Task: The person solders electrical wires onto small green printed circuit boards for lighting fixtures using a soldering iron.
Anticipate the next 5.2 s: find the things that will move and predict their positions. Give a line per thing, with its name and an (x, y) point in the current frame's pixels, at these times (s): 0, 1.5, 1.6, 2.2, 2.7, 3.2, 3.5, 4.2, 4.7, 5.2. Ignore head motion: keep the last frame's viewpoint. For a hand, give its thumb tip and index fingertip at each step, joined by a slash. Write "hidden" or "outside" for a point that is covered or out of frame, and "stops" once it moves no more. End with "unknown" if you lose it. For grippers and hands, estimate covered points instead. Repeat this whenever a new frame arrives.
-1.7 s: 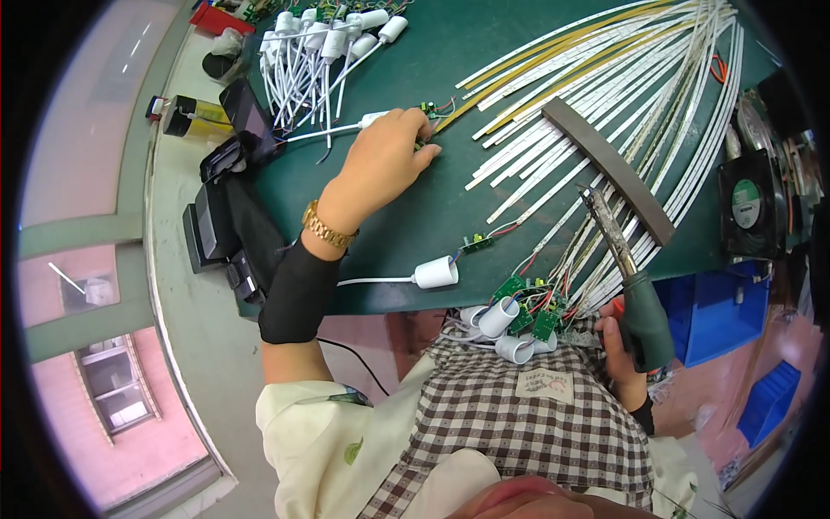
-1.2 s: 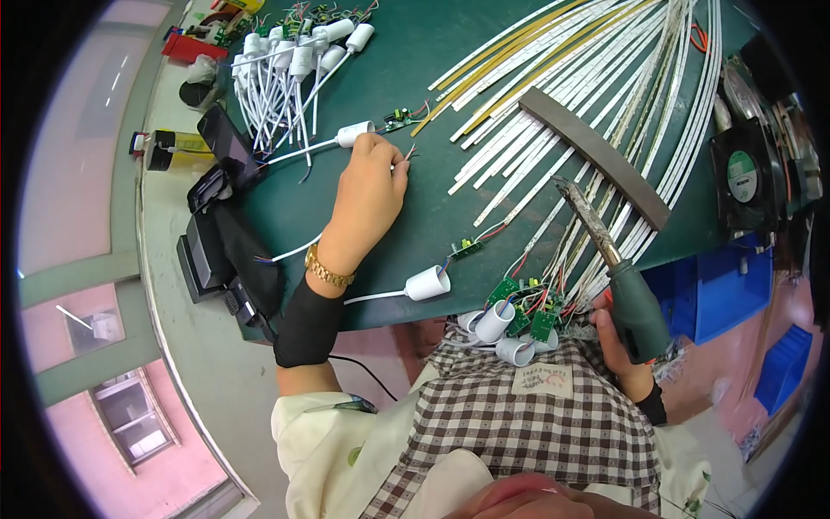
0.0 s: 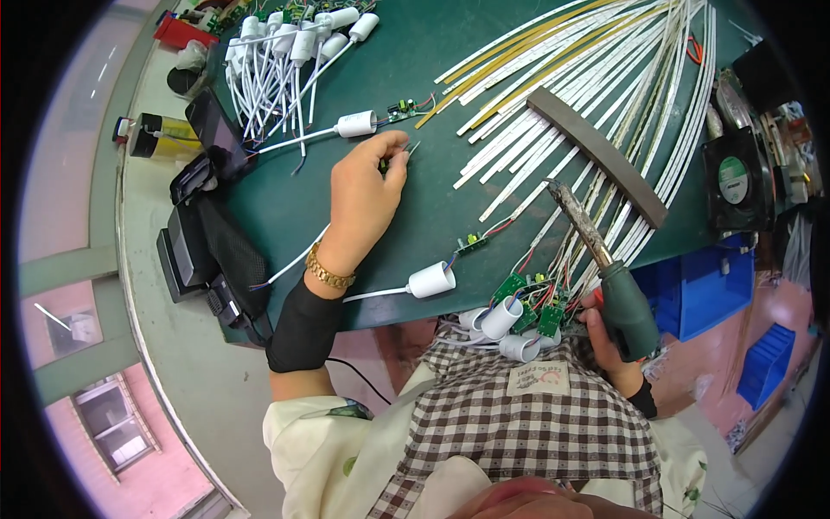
green soldering gun: (617, 283) (590, 294) (589, 294) (596, 292) (629, 282) (625, 279) (621, 279) (598, 299) (586, 299) (609, 293)
white socket with cable and circuit board: (341, 214) (372, 238) stops
left hand: (402, 157)/(401, 140) (463, 231)/(461, 229) stops
right hand: (585, 314)/(590, 300) (570, 330)/(570, 307) (571, 330)/(569, 309) (579, 330)/(576, 309) (594, 326)/(595, 294) (589, 326)/(591, 288) (587, 326)/(587, 291) (574, 341)/(573, 317) (569, 344)/(570, 308) (582, 330)/(578, 304)

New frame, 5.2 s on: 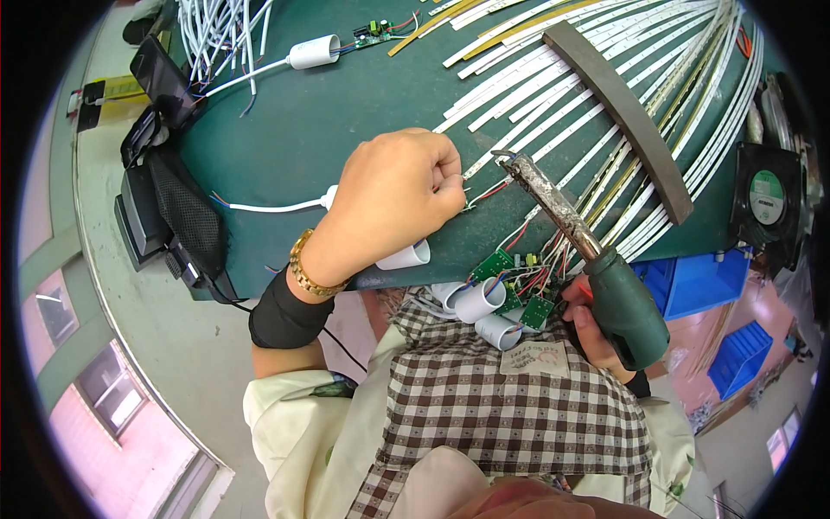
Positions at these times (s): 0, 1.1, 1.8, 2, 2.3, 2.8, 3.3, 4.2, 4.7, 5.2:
green soldering gun: (610, 275) (632, 266) (624, 268) (628, 266) (628, 264) (634, 265) (612, 273) (574, 275) (608, 273) (607, 270)
left hand: (446, 183)/(443, 179) (447, 179)/(442, 177) (446, 178)/(440, 175) (447, 177)/(440, 173) (437, 203)/(447, 170) (431, 168)/(435, 158) (446, 181)/(441, 178) (449, 183)/(443, 177) (451, 181)/(443, 178) (445, 182)/(437, 178)
right hand: (573, 309)/(573, 280) (585, 307)/(590, 272) (581, 309)/(584, 275) (582, 308)/(586, 273) (581, 301)/(589, 269) (591, 301)/(600, 267) (571, 307)/(579, 276) (552, 323)/(556, 297) (567, 302)/(572, 281) (569, 308)/(575, 273)

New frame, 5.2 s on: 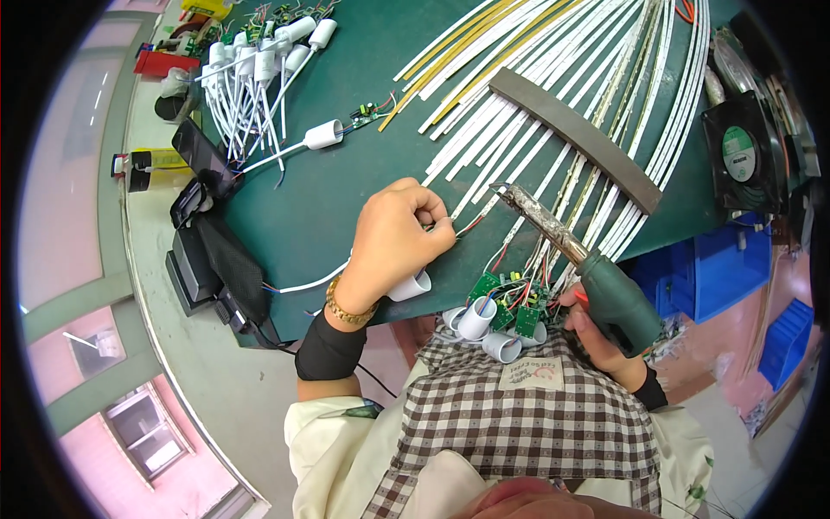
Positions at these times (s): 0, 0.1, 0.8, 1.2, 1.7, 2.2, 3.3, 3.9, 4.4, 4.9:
green soldering gun: (602, 278) (604, 279) (624, 281) (629, 274) (631, 272) (633, 274) (634, 275) (629, 269) (625, 272) (618, 271)
white socket with cable and circuit board: (410, 287) (410, 287) (410, 287) (410, 287) (410, 287) (409, 281) (439, 316) stops
white socket with cable and circuit board: (323, 135) (323, 135) (323, 135) (323, 135) (323, 135) (323, 135) (318, 136) (308, 216) (423, 250) (419, 260)
right hand: (572, 320)/(572, 287) (574, 322)/(574, 288) (585, 314)/(583, 290) (592, 307)/(591, 284) (594, 308)/(594, 282) (599, 311)/(599, 280) (599, 308)/(601, 279) (593, 305)/(595, 277) (588, 309)/(589, 276) (584, 314)/(584, 277)

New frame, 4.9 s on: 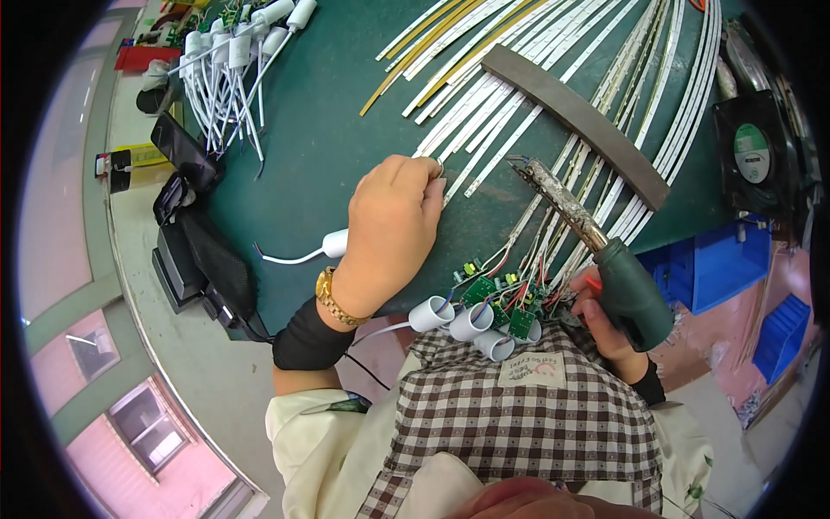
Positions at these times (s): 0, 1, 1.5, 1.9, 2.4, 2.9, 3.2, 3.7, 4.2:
green soldering gun: (620, 265) (598, 286) (585, 280) (595, 281) (618, 272) (628, 268) (635, 261) (635, 258) (627, 263)
white socket with cable and circuit board: (410, 254) (403, 275) (402, 277) (403, 278) (405, 276) (403, 278) (404, 271) (407, 277) (410, 276)
left hand: (436, 186)/(432, 177) (453, 203)/(452, 199) (456, 203)/(455, 202) (455, 203)/(455, 202) (454, 202)/(454, 199) (457, 201)/(456, 199) (460, 201)/(461, 196) (456, 190)/(460, 186) (450, 196)/(446, 194)
right hand: (583, 307)/(584, 269) (570, 325)/(568, 295) (561, 322)/(563, 296) (569, 318)/(571, 292) (580, 310)/(583, 286) (588, 305)/(591, 279) (595, 302)/(599, 270) (597, 299)/(598, 273) (587, 304)/(591, 270)

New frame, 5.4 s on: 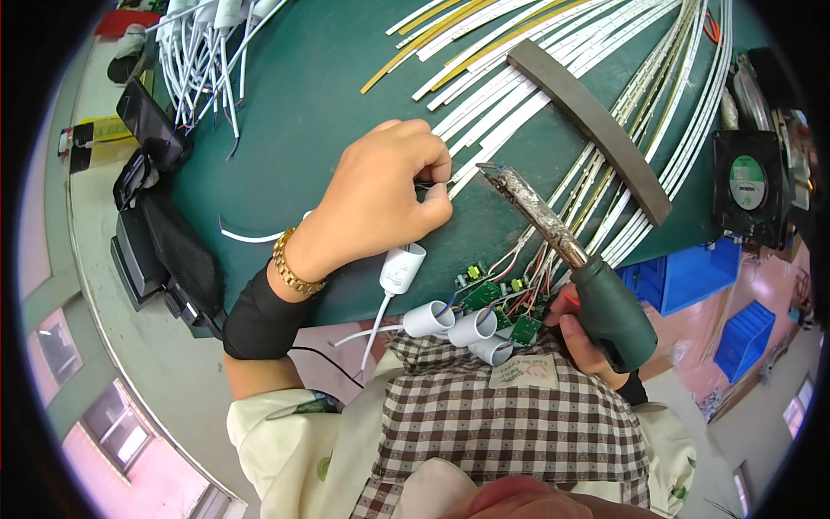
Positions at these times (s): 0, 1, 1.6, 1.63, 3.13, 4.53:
green soldering gun: (598, 284) (599, 276) (575, 282) (575, 283) (578, 282) (720, 286)
white socket with cable and circuit board: (402, 267) (400, 270) (398, 264) (399, 264) (398, 263) (380, 243)
left hand: (433, 188)/(429, 182) (439, 188)/(438, 184) (433, 185)/(430, 180) (434, 185)/(430, 180) (435, 182)/(428, 177) (413, 173)/(406, 171)
right hand: (556, 320)/(559, 290) (559, 317)/(561, 286) (544, 324)/(554, 285) (543, 325)/(554, 286) (554, 309)/(554, 285) (682, 286)/(700, 268)

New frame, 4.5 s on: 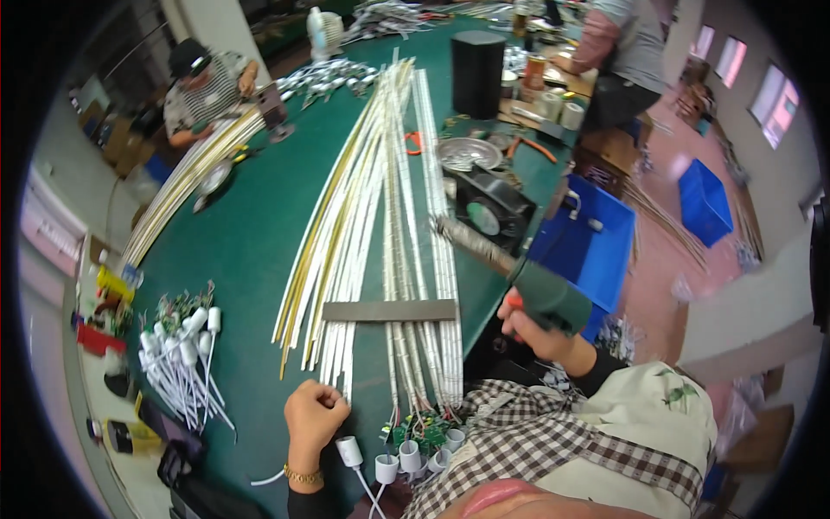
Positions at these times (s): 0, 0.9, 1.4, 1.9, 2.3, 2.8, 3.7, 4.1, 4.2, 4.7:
green soldering gun: (534, 285) (570, 172) (498, 277) (391, 309) (382, 318) (426, 312) (460, 347) (468, 357) stops
white socket with cable and circuit board: (349, 452) (343, 451) (346, 457) (359, 446) (361, 448) (362, 451) (365, 458) stops
left hand: (338, 404)/(334, 405) (333, 403)/(329, 404) (333, 405)/(326, 409) (347, 396)/(344, 398) (344, 400)/(334, 388) (333, 399)/(328, 392) (349, 406)/(346, 404) (353, 405)/(351, 405) (357, 404)/(355, 406) (371, 409)/(369, 411)
right hand: (510, 321)/(508, 300) (551, 203)/(552, 191) (484, 321)/(474, 297) (399, 351)/(382, 333) (393, 355)/(376, 340) (437, 365)/(417, 337) (465, 396)/(453, 374) (467, 407)/(455, 382) (467, 408)/(455, 383) (469, 411)/(451, 389)

